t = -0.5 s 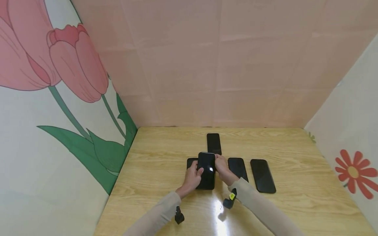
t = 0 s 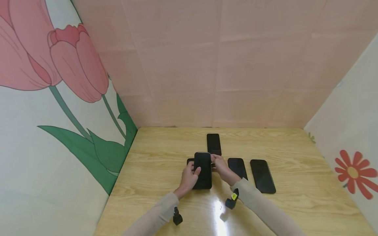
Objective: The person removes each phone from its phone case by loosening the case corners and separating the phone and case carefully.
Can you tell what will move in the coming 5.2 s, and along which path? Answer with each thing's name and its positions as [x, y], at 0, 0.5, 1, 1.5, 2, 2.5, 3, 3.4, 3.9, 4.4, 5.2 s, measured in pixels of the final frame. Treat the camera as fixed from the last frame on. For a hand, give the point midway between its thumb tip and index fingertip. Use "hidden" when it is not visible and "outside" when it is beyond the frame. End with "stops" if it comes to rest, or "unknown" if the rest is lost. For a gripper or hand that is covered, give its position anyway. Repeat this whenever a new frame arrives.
black smartphone: [203, 170] [202, 170] [200, 165] [198, 161] [202, 162] [201, 162] [198, 163] stops
black phone case: [203, 171] [202, 170] [200, 166] [198, 162] [202, 163] [201, 163] [198, 164] [197, 164] stops
left hand: [207, 166] [206, 166] [204, 162] [201, 160] [205, 161] [203, 161] [200, 161] stops
right hand: [216, 157] [215, 159] [214, 163] [212, 166] [219, 166] [218, 166] [213, 166] [212, 166] [214, 164] [213, 165] [213, 167]

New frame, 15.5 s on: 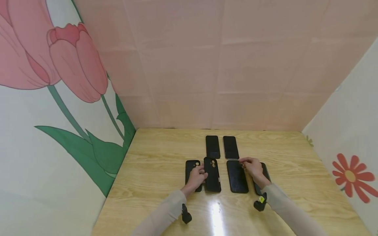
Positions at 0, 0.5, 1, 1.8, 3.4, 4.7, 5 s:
black phone case: [212, 174] [215, 176] [215, 177] [217, 180] stops
right hand: [250, 162] [249, 163] [248, 164] [250, 166] [245, 171] [248, 161] [245, 159]

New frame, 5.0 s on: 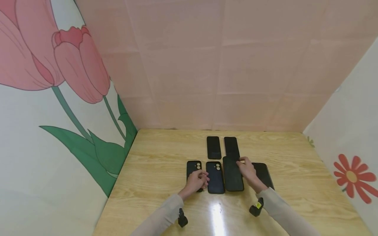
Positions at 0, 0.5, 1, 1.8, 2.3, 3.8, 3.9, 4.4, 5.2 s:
black smartphone: [233, 174] [225, 174] [219, 174] [214, 174] [212, 174] [211, 176] [209, 175] [206, 174] [203, 166]
black phone case: [233, 174] [225, 174] [219, 174] [214, 174] [212, 174] [211, 176] [209, 175] [206, 174] [203, 166]
left hand: [214, 176] [215, 173] [216, 172] [217, 172] [216, 172] [214, 174] [213, 174] [210, 173] [208, 166]
right hand: [245, 160] [237, 161] [230, 162] [226, 162] [225, 161] [226, 164] [225, 164] [220, 163] [219, 171]

